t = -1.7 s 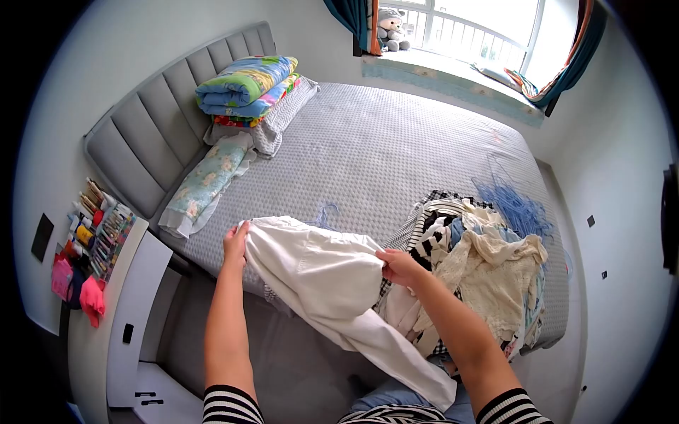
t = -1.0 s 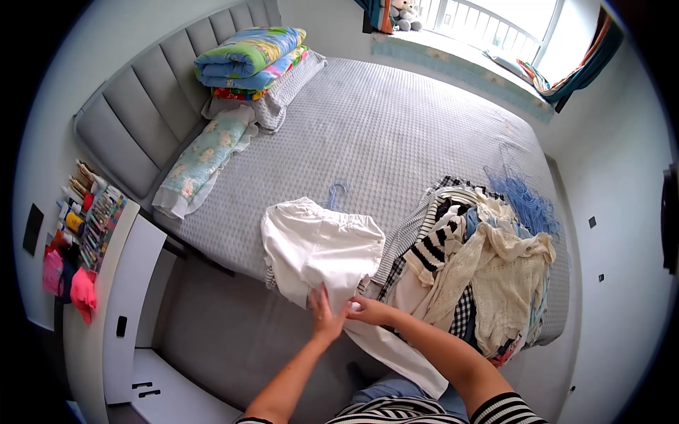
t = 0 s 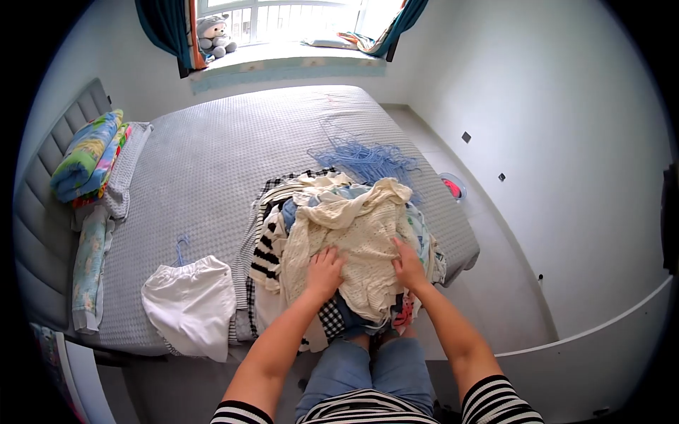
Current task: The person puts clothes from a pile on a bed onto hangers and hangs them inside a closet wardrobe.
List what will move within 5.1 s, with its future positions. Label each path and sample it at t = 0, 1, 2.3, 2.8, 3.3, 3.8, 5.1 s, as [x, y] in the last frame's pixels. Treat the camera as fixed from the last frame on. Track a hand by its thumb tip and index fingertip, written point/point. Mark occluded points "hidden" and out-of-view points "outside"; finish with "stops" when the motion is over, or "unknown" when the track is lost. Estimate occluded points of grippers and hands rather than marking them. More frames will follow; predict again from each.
cream knit sweater: [355, 244] [376, 319] [378, 291] [378, 296] [389, 315] [388, 319] [379, 320]
blue wire hanger: hidden hidden [400, 189] [436, 220] [426, 259] [445, 272] [375, 271]
left hand: [341, 278]/[345, 255] [368, 301]/[364, 282] [367, 228]/[363, 220] [368, 230]/[365, 223] [384, 263]/[383, 261] [346, 278]/[352, 275] [338, 286]/[332, 288]
right hand: [393, 262]/[394, 241] [408, 284]/[411, 269] [399, 190]/[398, 193] [432, 231]/[431, 238] [430, 269]/[436, 255] [448, 278]/[447, 275] [434, 286]/[432, 282]

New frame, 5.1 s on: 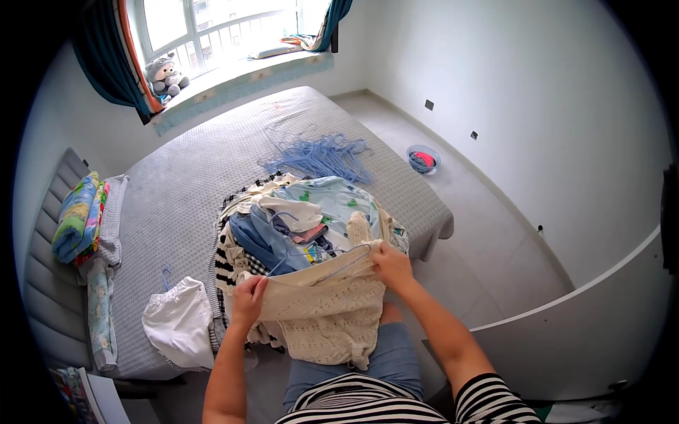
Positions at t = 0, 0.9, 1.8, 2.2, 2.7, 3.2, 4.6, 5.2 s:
cream knit sweater: [324, 307] [317, 312] [210, 356] [209, 328] [199, 332] [183, 336] stops
light blue printed pants: [337, 204] [337, 204] [337, 204] [337, 204] [337, 204] [337, 204] [308, 240] [334, 247]
blue wire hanger: [302, 260] [291, 261] [144, 317] [159, 295] [162, 298] [162, 298] hidden hidden
left hand: [265, 279]/[265, 283] [255, 286]/[256, 290] [118, 355]/[126, 351] [143, 321]/[132, 320] [185, 333]/[169, 325] [202, 337]/[183, 321] [263, 280]/[262, 276] [331, 218]/[326, 199]
right hand: [379, 264]/[376, 260] [351, 263]/[356, 259] [180, 304]/[188, 309] [190, 276]/[192, 280] [208, 314]/[199, 291] [198, 323]/[195, 309] [307, 310]/[298, 303] [355, 202]/[356, 194]

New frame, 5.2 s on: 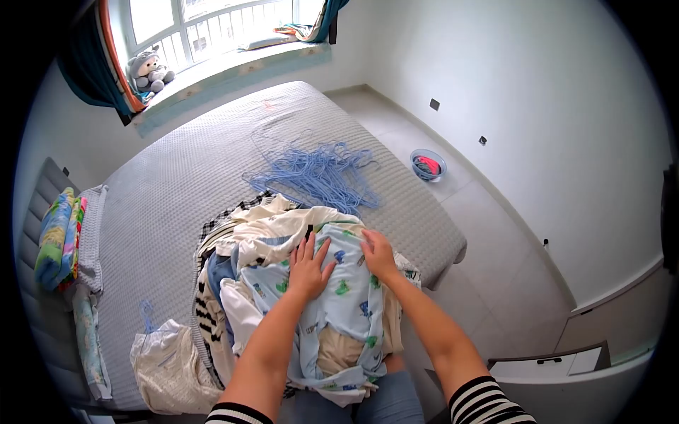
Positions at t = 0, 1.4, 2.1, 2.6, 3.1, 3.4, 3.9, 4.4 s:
light blue printed pants: [337, 297] [339, 291] [334, 325] [331, 335] [327, 340] [342, 355] [352, 351] [356, 359]
blue wire hanger: hidden [395, 268] [391, 312] [370, 339] [368, 340] [384, 341] [433, 353] [422, 352]
left hand: [333, 264]/[327, 240] [324, 263]/[316, 241] [332, 333]/[331, 318] [312, 369]/[308, 366] [294, 358]/[295, 344] [300, 355]/[294, 356] [323, 337]/[323, 331] [383, 362]/[381, 347]
right hand: [363, 243]/[364, 232] [393, 272]/[391, 265] [384, 323]/[384, 312] [368, 342]/[371, 336] [347, 358]/[346, 346] [393, 360]/[393, 353] [421, 356]/[418, 349] [402, 360]/[402, 357]

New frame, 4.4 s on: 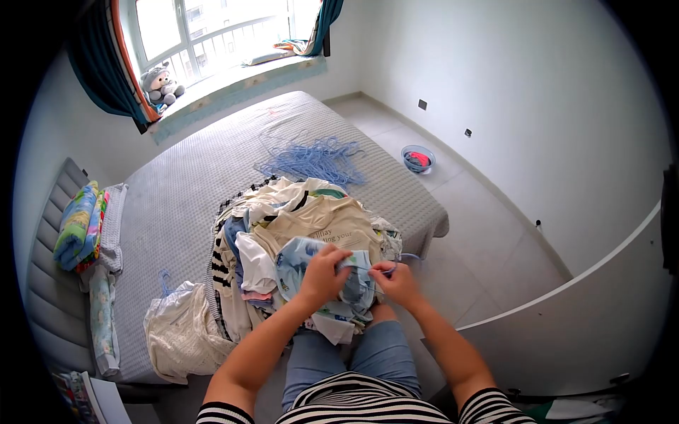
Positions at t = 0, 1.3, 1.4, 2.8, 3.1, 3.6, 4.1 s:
cream knit sweater: [182, 339] [182, 339] [182, 339] [182, 339] [182, 339] [182, 339] [137, 363]
light blue printed pants: [334, 276] [319, 283] [313, 287] [184, 333] [181, 332] [181, 332] [183, 342]
blue wire hanger: [387, 268] [313, 262] [306, 253] [164, 295] [165, 295] [167, 294] [167, 302]
left hand: [351, 266]/[349, 253] [278, 276]/[275, 282] [273, 275]/[273, 282] [178, 331]/[161, 326] [178, 332]/[163, 326] [178, 332]/[163, 325] [173, 333]/[157, 327]
right hand: [370, 274]/[371, 274] [359, 277]/[359, 265] [353, 268]/[356, 256] [190, 292]/[190, 289] [189, 293]/[188, 288] [180, 298]/[180, 288] [180, 320]/[187, 314]

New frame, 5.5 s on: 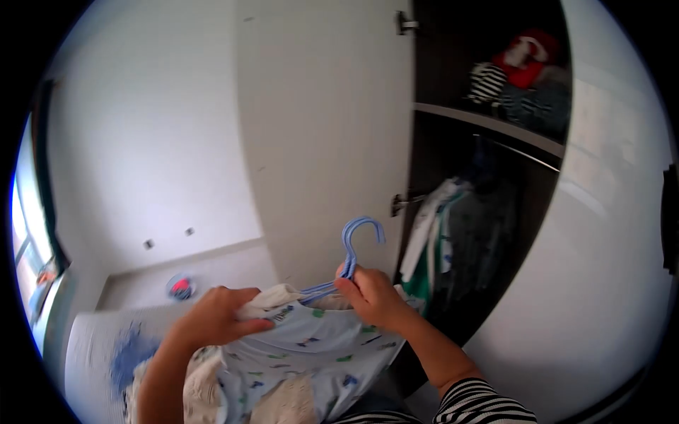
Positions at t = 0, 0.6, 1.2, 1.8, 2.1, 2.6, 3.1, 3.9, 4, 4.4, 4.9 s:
white trousers: [271, 300] [438, 217] [465, 178] [462, 184] [454, 191] [443, 208] [426, 245] [420, 279] [418, 279] stops
cream knit sweater: [284, 401] [399, 305] [446, 251] [428, 234] [426, 235] [420, 233] [430, 233] stops
light blue printed pants: [313, 355] [437, 271] [482, 235] [476, 240] [467, 243] [461, 250] [452, 257] [455, 256] [455, 255] [462, 259] [447, 269]
blue wire hanger: [342, 278] [479, 203] [488, 170] [484, 173] [477, 174] [470, 184] [471, 184] [471, 199] stops
left hand: [270, 327]/[255, 314] [435, 235]/[436, 235] [467, 195]/[469, 194] [464, 196]/[462, 194] [455, 203]/[457, 200] [450, 225]/[448, 218] [447, 233]/[446, 226] [450, 248]/[452, 232] [451, 246]/[454, 227] [447, 247]/[450, 229] [447, 238]/[449, 227]
right hand: [338, 280]/[342, 283] [478, 204]/[489, 203] [489, 182]/[504, 176] [478, 190]/[491, 193] [475, 192]/[489, 191] [477, 191]/[478, 192] [475, 187]/[474, 190] [477, 199]/[480, 202] [479, 208]/[484, 205] [447, 225]/[473, 220] [465, 223]/[473, 218]

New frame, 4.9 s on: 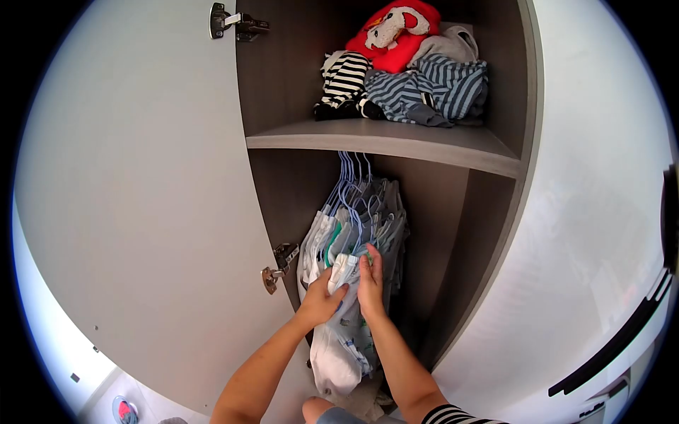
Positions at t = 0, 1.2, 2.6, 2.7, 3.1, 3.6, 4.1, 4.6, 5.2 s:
white trousers: [333, 355] [340, 312] [346, 303] [344, 306] [345, 307] [347, 294] [350, 309] [349, 312] [343, 314]
light blue printed pants: [363, 318] [365, 296] [371, 282] [372, 279] [378, 274] [377, 267] [376, 282] [370, 297] [362, 292]
blue wire hanger: [359, 233] [372, 186] [378, 185] [379, 185] [379, 185] [384, 188] stops
left hand: [347, 287]/[342, 272] [355, 234]/[351, 222] [354, 224]/[354, 208] [348, 232]/[351, 214] [343, 237]/[349, 220] [334, 251]/[339, 232] [356, 254]/[359, 247] [353, 247]/[354, 246] [345, 232]/[347, 232]
right hand: [359, 258]/[366, 247] [353, 212]/[367, 197] [365, 212]/[381, 199] [361, 222]/[380, 205] [352, 238]/[369, 220] [368, 256]/[382, 228] [361, 238]/[366, 230] [359, 230]/[362, 217] [361, 224]/[375, 212]

